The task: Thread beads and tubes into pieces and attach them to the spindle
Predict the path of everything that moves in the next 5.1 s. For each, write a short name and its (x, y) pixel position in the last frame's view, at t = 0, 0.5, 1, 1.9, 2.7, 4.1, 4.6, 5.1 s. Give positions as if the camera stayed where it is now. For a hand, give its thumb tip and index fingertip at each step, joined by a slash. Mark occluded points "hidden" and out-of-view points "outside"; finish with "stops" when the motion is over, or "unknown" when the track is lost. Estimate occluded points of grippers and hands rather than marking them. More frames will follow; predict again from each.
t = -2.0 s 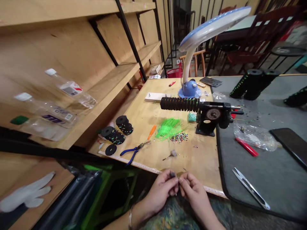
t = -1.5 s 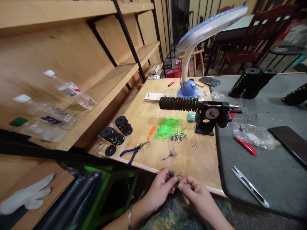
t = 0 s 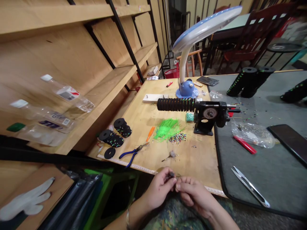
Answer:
right hand: (176, 184)/(178, 190) (177, 182)/(179, 188) (177, 180)/(180, 187) (182, 171)/(184, 180) (181, 174)/(184, 182) (182, 178)/(185, 188) (175, 176)/(177, 179) (181, 173)/(182, 179)

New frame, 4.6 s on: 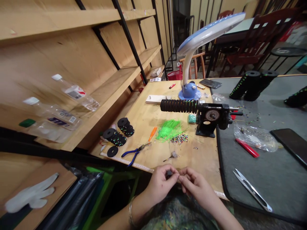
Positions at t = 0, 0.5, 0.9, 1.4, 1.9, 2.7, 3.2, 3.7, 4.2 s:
gray wire bead threader: (169, 173) (173, 174) (176, 176) (176, 173) (177, 175) (174, 172) (173, 172) (174, 172) (175, 174)
right hand: (177, 175)/(178, 179) (182, 173)/(183, 179) (181, 173)/(181, 179) (183, 172)/(183, 179) (182, 173)/(181, 179) (183, 173)/(182, 180) (182, 176)/(183, 184) (182, 175)/(182, 183) (182, 175)/(181, 180)

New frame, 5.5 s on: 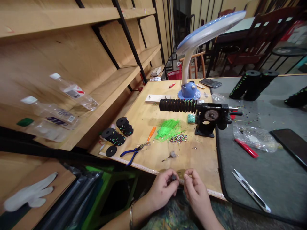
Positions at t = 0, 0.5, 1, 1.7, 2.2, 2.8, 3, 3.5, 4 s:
gray wire bead threader: (172, 178) (171, 180) (166, 167) (166, 170) (167, 169) (166, 175) (164, 173) (159, 153) hidden
left hand: (179, 183)/(179, 184) (180, 182)/(180, 185) (171, 170)/(172, 171) (179, 175)/(179, 172) (180, 170)/(177, 176) (175, 174)/(175, 179) (172, 170)/(172, 176) (157, 155)/(162, 150) (180, 155)/(181, 155)
right hand: (184, 173)/(184, 179) (183, 174)/(182, 180) (179, 182)/(182, 188) (186, 174)/(187, 182) (194, 170)/(190, 163) (177, 179)/(179, 185) (177, 178)/(181, 186) (186, 170)/(187, 176) (194, 171)/(193, 176)

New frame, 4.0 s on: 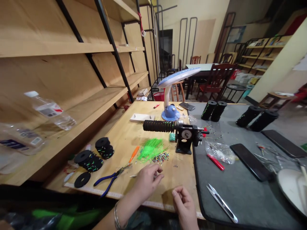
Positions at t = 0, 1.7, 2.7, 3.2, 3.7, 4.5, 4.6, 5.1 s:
clear plastic bag: (221, 152) (229, 155) (239, 159) (211, 166) (205, 161) (197, 153) (195, 151) (189, 152)
left hand: (161, 174)/(162, 174) (235, 169)/(223, 148) (232, 158)/(230, 155) (203, 168)/(209, 166) unknown

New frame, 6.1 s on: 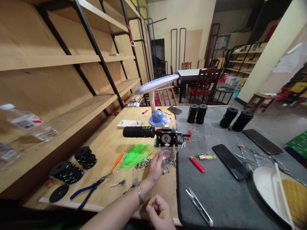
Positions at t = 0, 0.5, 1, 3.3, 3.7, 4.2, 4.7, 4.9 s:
clear plastic bag: (166, 159) (166, 157) (167, 152) (228, 148) (223, 145) stops
left hand: (163, 152)/(169, 152) (161, 153)/(167, 152) (162, 149)/(166, 148) (224, 153)/(225, 147) (163, 170)/(164, 171) (157, 185)/(160, 186) (171, 181)/(176, 182) (166, 179)/(169, 181)
right hand: (146, 205)/(148, 210) (146, 205)/(148, 211) (145, 206)/(148, 211) (156, 195)/(155, 198) (161, 198)/(160, 205) (163, 202)/(163, 206) (168, 201)/(167, 205) (171, 198)/(170, 202)

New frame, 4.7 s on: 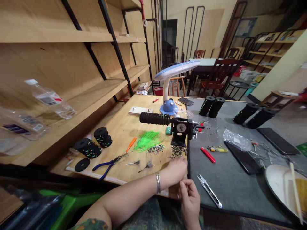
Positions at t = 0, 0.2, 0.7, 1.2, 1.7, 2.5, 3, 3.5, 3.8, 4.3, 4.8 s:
small metal swivel: hidden hidden (161, 178) (156, 178) (156, 178) (155, 178) (155, 179) (155, 180) (152, 178) hidden hidden
left hand: (182, 167)/(187, 169) (179, 165)/(182, 167) (159, 176)/(159, 176) (155, 176)/(154, 175) (155, 176)/(155, 174) (155, 176)/(154, 175) (155, 178)/(155, 179) (155, 178)/(154, 180) (153, 174)/(151, 178) (148, 171)/(145, 176) (144, 167)/(142, 173)
right hand: (182, 183)/(180, 186) (184, 181)/(183, 184) (164, 182)/(165, 188) (154, 181)/(159, 190) (154, 182)/(159, 189) (153, 182)/(159, 189) (154, 181)/(157, 188) (155, 178)/(156, 185) (153, 177)/(154, 185) (149, 180)/(148, 188) (141, 180)/(142, 186)

